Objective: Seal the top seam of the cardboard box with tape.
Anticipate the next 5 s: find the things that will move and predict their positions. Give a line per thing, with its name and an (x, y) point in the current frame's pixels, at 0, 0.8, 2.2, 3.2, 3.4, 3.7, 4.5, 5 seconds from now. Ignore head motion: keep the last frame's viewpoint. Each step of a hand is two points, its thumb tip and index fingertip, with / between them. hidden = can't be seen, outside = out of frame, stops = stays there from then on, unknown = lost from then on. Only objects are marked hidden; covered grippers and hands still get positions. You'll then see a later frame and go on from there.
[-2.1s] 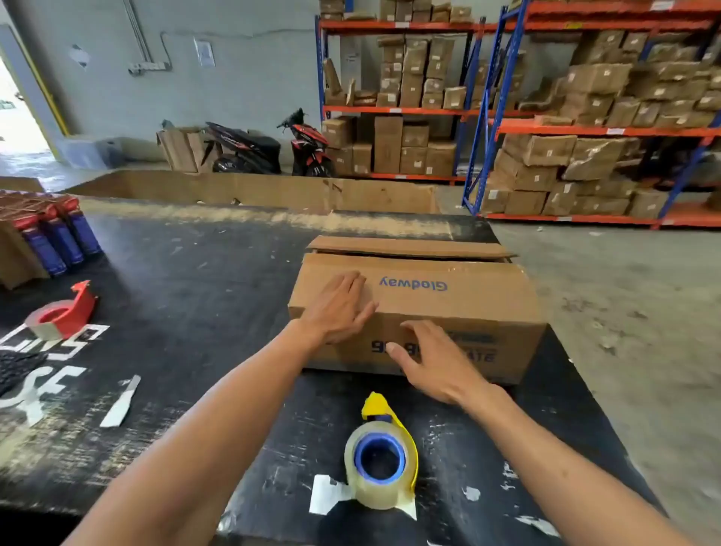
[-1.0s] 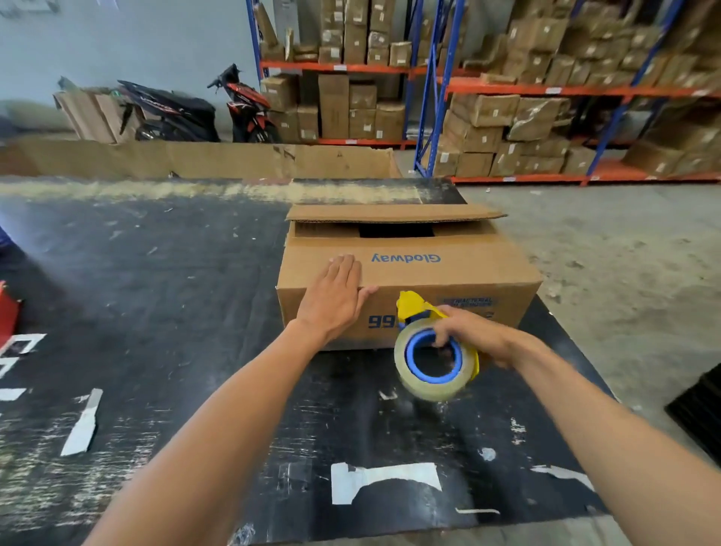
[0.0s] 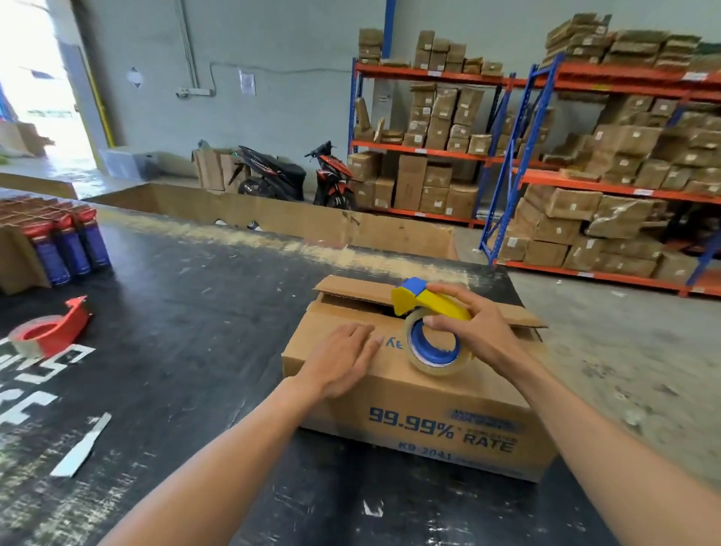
yellow and blue tape dispenser: (435, 329) (399, 256) (372, 290) (373, 294) (404, 297) (435, 307) (443, 308) (486, 314)
left hand: (381, 335)/(376, 327) (368, 244)/(373, 244) (310, 310)/(304, 310) (337, 310)/(325, 295) (337, 312)/(326, 295) (349, 309)/(332, 291) (386, 323)/(376, 301) (409, 333)/(392, 299)
right hand: (424, 319)/(426, 285) (399, 271)/(403, 234) (361, 290)/(350, 273) (356, 287)/(347, 277) (387, 292)/(378, 282) (419, 304)/(405, 286) (423, 299)/(409, 287) (463, 306)/(445, 295)

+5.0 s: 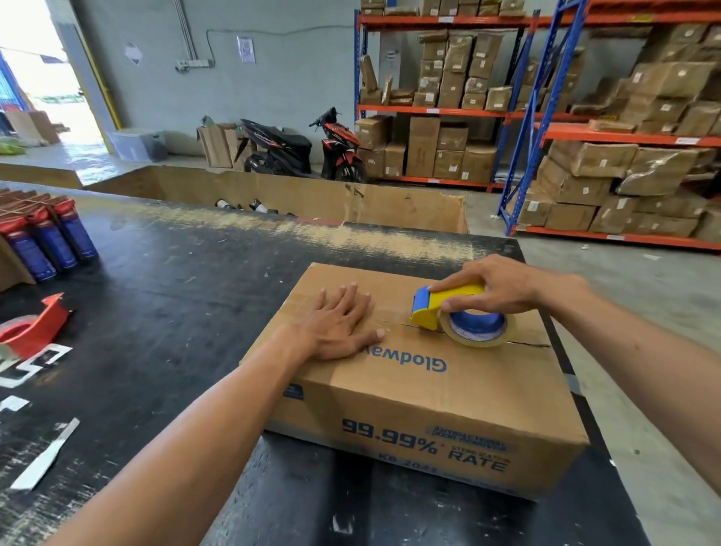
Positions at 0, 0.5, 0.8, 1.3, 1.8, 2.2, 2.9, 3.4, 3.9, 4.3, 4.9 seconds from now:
brown Glodway cardboard box: (411, 375) (411, 375) (411, 375) (411, 375) (411, 375) (411, 375) (411, 375) (411, 375) (411, 375) (411, 375) (398, 356)
yellow and blue tape dispenser: (465, 314) (465, 316) (484, 320) (530, 325) (539, 324) (601, 339) (590, 353) (636, 372) (598, 357) (622, 369) (644, 354)
left hand: (383, 331)/(369, 290) (418, 351)/(396, 302) (418, 352)/(396, 300) (449, 360)/(426, 304) (488, 371)/(457, 314) (487, 370)/(458, 312) (524, 376)/(507, 319) (517, 377)/(506, 322) (545, 357)/(533, 325) (545, 345)/(514, 313) (526, 353)/(510, 318)
right hand: (442, 302)/(425, 286) (437, 303)/(424, 284) (461, 307)/(444, 290) (497, 312)/(482, 298) (512, 315)/(490, 299) (587, 336)/(561, 307) (576, 344)/(554, 313) (625, 368)/(595, 335) (592, 369)/(563, 337) (615, 381)/(583, 349) (618, 348)/(598, 312)

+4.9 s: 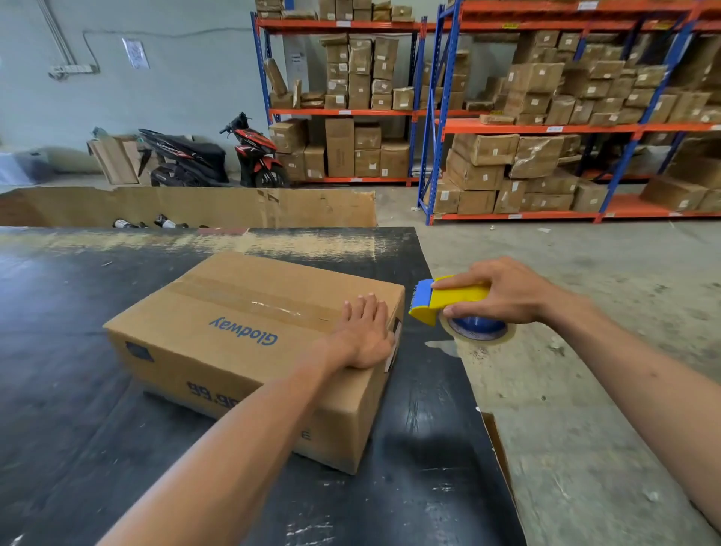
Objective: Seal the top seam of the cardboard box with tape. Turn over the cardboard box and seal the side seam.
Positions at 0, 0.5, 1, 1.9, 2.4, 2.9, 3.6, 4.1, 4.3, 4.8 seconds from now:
brown Glodway cardboard box: (265, 351) (233, 370) (211, 380) (248, 370) (260, 367) stops
yellow and blue tape dispenser: (464, 311) (383, 334) (298, 368) (290, 401) (262, 404) (223, 426) (222, 423) (237, 424) (234, 421) (233, 418)
left hand: (390, 327)/(380, 298) (296, 389)/(313, 338) (262, 419)/(282, 359) (273, 417)/(283, 362) (193, 369)/(225, 376) (175, 397)/(189, 382) (183, 390)/(190, 369) (135, 411)/(126, 395) (134, 412)/(129, 391) (97, 403)/(88, 371)
right hand: (444, 309)/(432, 281) (370, 310)/(361, 287) (274, 340)/(283, 312) (257, 375)/(267, 336) (257, 436)/(241, 372) (211, 455)/(210, 374) (207, 442)/(201, 375) (206, 444)/(195, 387) (192, 440)/(190, 386) (179, 437)/(185, 388)

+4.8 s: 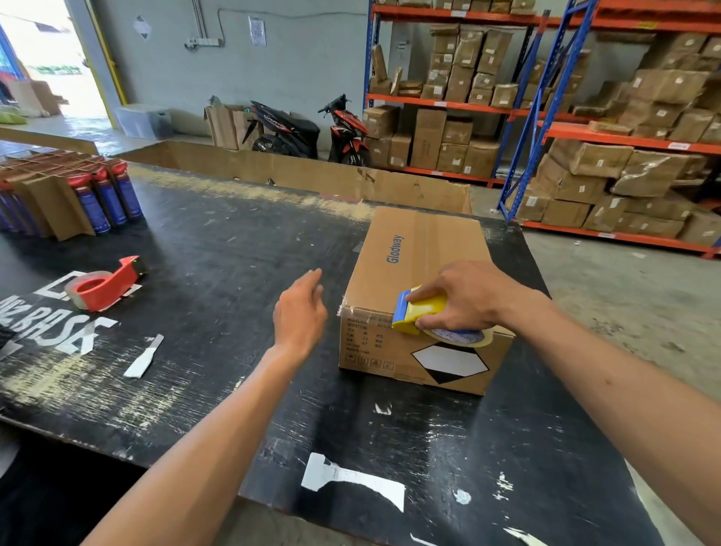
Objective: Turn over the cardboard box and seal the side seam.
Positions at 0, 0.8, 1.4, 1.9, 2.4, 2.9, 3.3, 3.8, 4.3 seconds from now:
yellow and blue tape dispenser: (443, 315) (448, 313) (481, 313) (500, 315) (542, 328) (550, 335) (572, 342) (550, 370) (568, 321)
left hand: (325, 293)/(318, 271) (378, 312)/(381, 286) (413, 316)/(418, 277) (426, 321)/(429, 288) (440, 326)/(447, 284) (479, 338)/(484, 299) (480, 336)/(492, 301) (487, 338)/(486, 304) (505, 323)/(487, 294)
right hand: (411, 317)/(401, 291) (430, 323)/(414, 293) (468, 332)/(444, 302) (493, 332)/(467, 302) (538, 351)/(509, 317) (551, 357)/(525, 324) (570, 376)/(546, 340) (545, 388)/(521, 358) (555, 336)/(544, 309)

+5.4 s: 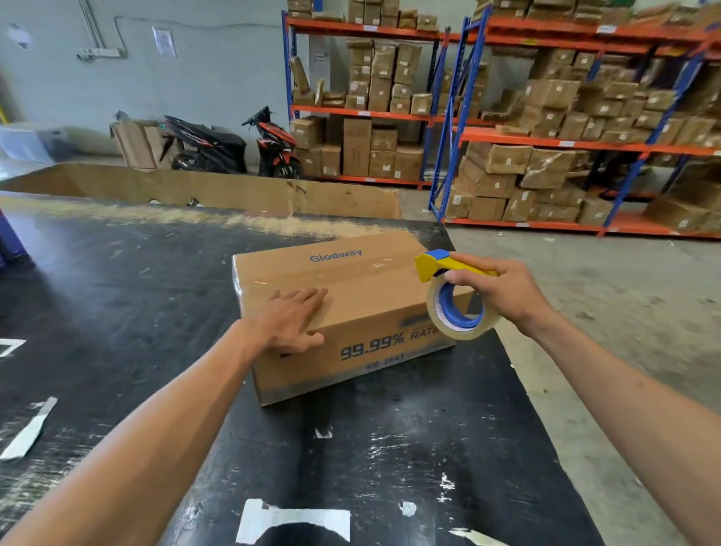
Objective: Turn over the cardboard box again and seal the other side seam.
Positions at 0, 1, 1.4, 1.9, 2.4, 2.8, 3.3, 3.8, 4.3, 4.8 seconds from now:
brown Glodway cardboard box: (347, 312) (328, 310) (323, 306) (340, 304) (350, 306) (350, 305) (354, 308) stops
yellow and blue tape dispenser: (457, 296) (458, 291) (481, 292) (450, 305) (446, 312) (439, 319) (428, 311) (421, 318) (396, 307) (385, 307)
left hand: (327, 334)/(324, 285) (403, 310)/(364, 279) (456, 320)/(394, 287) (365, 341)/(364, 296) (368, 335)/(373, 300) (388, 347)/(384, 293) (374, 350)/(383, 303) (370, 331)/(381, 303) (338, 260)/(357, 292) (338, 300)/(348, 296)
right hand: (447, 275)/(449, 257) (450, 269)/(452, 252) (476, 270)/(482, 255) (441, 281)/(441, 267) (437, 292)/(437, 274) (432, 306)/(427, 281) (424, 291)/(417, 270) (413, 310)/(409, 278) (391, 328)/(386, 286) (381, 331)/(373, 288)

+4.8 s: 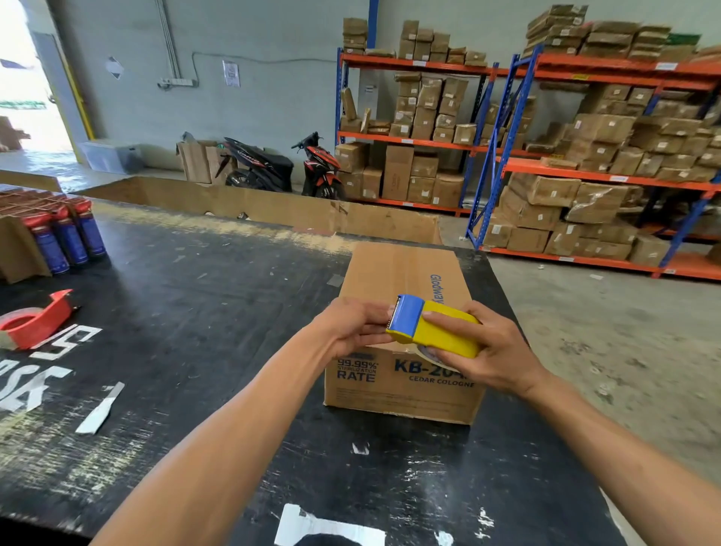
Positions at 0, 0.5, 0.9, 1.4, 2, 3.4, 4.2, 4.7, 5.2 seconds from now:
yellow and blue tape dispenser: (437, 329) (441, 338) (431, 342) (430, 341) (426, 342) (473, 345) (525, 354) (508, 359) (510, 364)
left hand: (389, 318)/(398, 315) (336, 329)/(335, 323) (330, 335)/(327, 320) (329, 335)/(313, 309) (361, 348)/(360, 326) (416, 357)/(418, 320) (467, 359)/(460, 317) (450, 358)/(451, 324) (437, 356)/(441, 322)
right hand: (431, 352)/(425, 309) (433, 357)/(415, 324) (415, 354)/(397, 322) (408, 354)/(392, 323) (406, 354)/(387, 325) (463, 364)/(437, 336) (527, 376)/(496, 347) (512, 382)/(483, 352) (512, 390)/(488, 353)

